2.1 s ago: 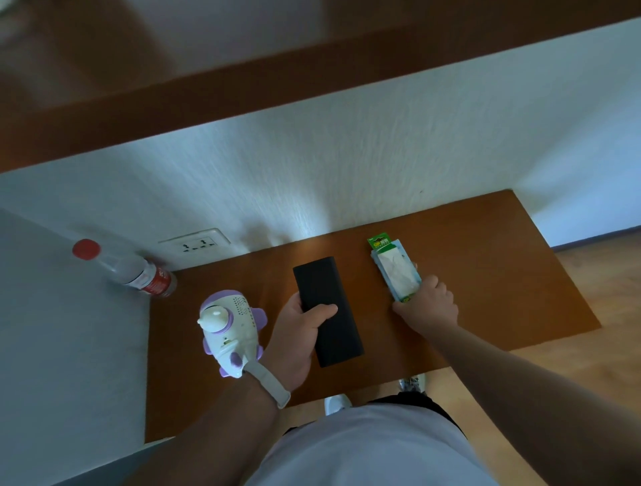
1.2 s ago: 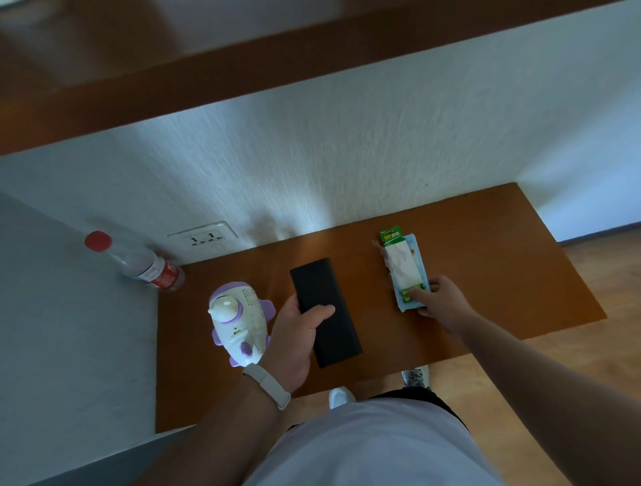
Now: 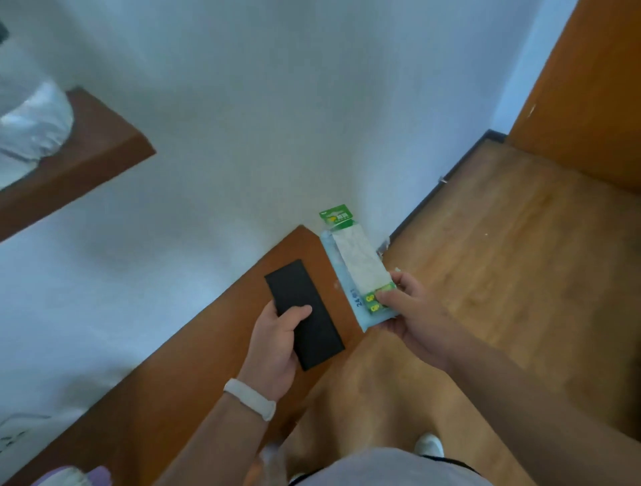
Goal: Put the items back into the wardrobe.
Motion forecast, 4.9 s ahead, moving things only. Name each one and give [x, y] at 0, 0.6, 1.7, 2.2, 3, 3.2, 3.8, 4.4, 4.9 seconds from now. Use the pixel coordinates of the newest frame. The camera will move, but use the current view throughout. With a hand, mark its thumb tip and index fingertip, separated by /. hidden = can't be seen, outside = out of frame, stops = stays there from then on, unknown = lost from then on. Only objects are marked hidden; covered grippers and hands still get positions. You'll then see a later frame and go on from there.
black rectangular power bank: [306, 314] [541, 258] [620, 140] outside outside outside outside outside outside
light blue flat box: [350, 283] [634, 240] outside outside outside outside outside outside outside
green and white battery pack: [360, 259] outside outside outside outside outside outside outside outside
left hand: [309, 305]/[305, 289] [554, 250]/[543, 238] [634, 133]/[633, 130] outside outside outside outside outside outside
right hand: [373, 294]/[371, 281] outside/[640, 247] outside outside outside outside outside outside outside

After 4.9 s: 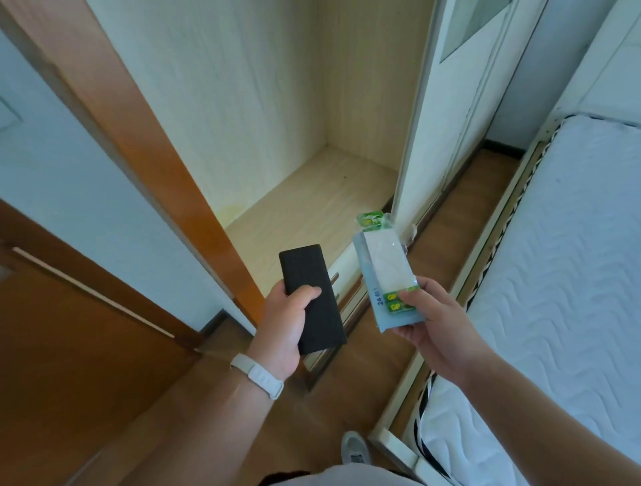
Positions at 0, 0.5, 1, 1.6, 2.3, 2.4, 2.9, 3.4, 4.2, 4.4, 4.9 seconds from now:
black rectangular power bank: [312, 299] [309, 268] [314, 251] [323, 193] [301, 187] [298, 192] [290, 216] [297, 250] [290, 251] stops
light blue flat box: [379, 284] [364, 258] [356, 224] [362, 160] [325, 151] [320, 156] [308, 185] [309, 224] [302, 232] stops
green and white battery pack: [388, 261] [374, 240] [368, 209] [364, 150] [323, 141] [317, 146] [305, 178] [306, 220] [301, 227] [302, 228] [308, 219]
left hand: [317, 285]/[309, 279] [313, 254]/[309, 248] [321, 238]/[317, 234] [326, 183]/[322, 182] [300, 178]/[293, 179] [296, 184]/[289, 184] [289, 210]/[283, 212] [295, 245]/[291, 247] [287, 247]/[283, 247] [286, 248]/[282, 252] [288, 249]/[281, 253]
right hand: [397, 295]/[392, 282] [379, 269]/[377, 260] [371, 234]/[373, 229] [373, 166]/[370, 163] [337, 150]/[332, 151] [332, 155]/[327, 156] [318, 186]/[315, 185] [318, 227]/[316, 225] [315, 235]/[313, 235] [315, 235]/[316, 237] [321, 228]/[319, 224]

